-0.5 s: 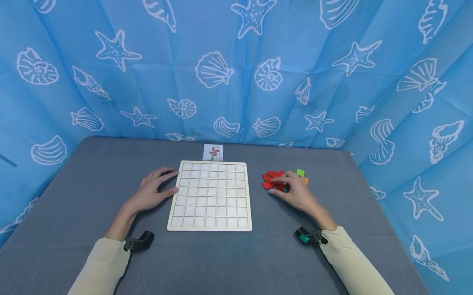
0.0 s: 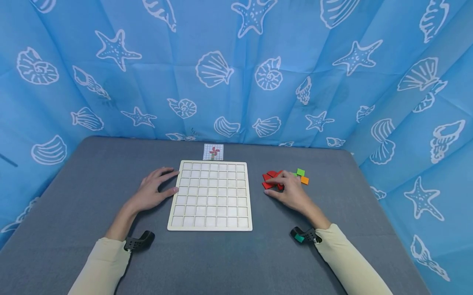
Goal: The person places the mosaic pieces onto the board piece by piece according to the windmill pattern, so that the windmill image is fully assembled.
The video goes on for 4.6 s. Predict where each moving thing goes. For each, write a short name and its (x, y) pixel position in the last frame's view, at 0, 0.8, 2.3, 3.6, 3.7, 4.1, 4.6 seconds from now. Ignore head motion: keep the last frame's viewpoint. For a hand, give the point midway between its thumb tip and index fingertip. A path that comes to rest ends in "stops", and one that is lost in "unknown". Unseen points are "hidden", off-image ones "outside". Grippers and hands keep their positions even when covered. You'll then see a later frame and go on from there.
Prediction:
red quarter-circle mosaic piece: (267, 185) (265, 188) (237, 162) (213, 171) stops
right hand: (270, 187) (271, 190) (242, 162) (218, 171) stops

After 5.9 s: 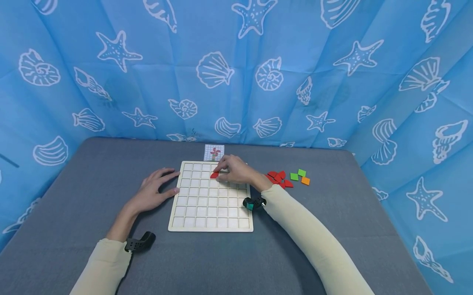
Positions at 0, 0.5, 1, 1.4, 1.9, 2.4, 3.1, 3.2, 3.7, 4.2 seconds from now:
right hand: (220, 176) (219, 176) (222, 172) (230, 171) (248, 174) (265, 177) (281, 177) (284, 178) (288, 182) (288, 186)

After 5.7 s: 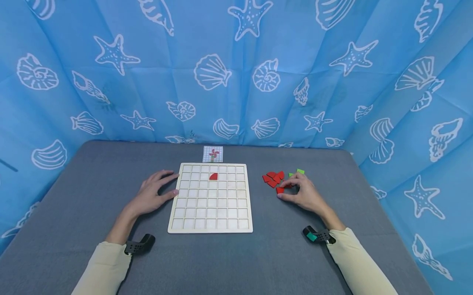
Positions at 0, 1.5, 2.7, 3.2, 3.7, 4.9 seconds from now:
red quarter-circle mosaic piece: (280, 190) (253, 181) (258, 183) (257, 182) (256, 183) (247, 183)
right hand: (284, 192) (256, 184) (258, 185) (258, 184) (257, 185) (251, 186)

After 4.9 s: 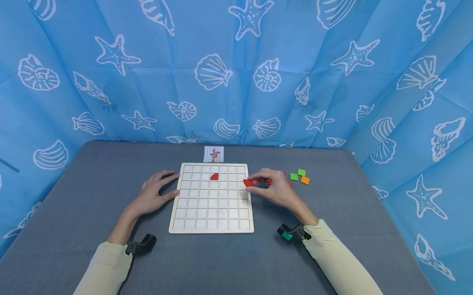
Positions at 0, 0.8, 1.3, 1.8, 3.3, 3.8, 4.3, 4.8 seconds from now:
red quarter-circle mosaic piece: (248, 183) (228, 181) (217, 182) stops
right hand: (252, 186) (231, 185) (221, 185) (217, 187) (217, 186) (218, 185) (228, 183) (245, 182)

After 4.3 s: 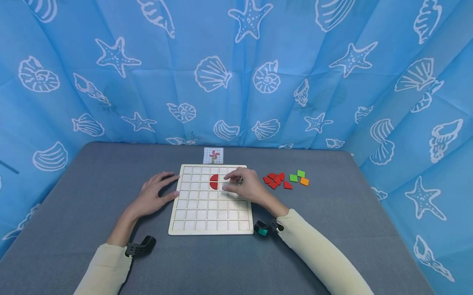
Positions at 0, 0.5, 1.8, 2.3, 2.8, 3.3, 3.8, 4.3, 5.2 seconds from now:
right hand: (228, 184) (245, 184) (276, 181) (281, 181) (283, 180) (283, 180) (284, 181) (287, 182) (289, 185)

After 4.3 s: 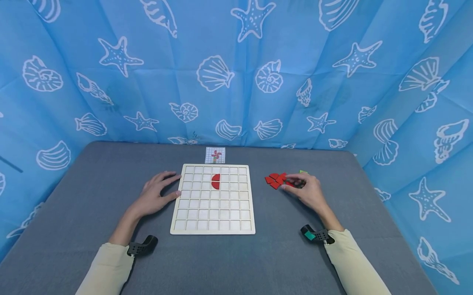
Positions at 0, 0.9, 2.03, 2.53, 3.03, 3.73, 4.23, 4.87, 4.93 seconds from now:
red quarter-circle mosaic piece: (289, 184) (290, 185) (290, 183) (289, 181) (283, 181) (271, 182) (255, 179) (240, 180) (238, 180)
right hand: (289, 183) (291, 185) (292, 184) (290, 182) (287, 183) (274, 183) (260, 181) (244, 181) (243, 182)

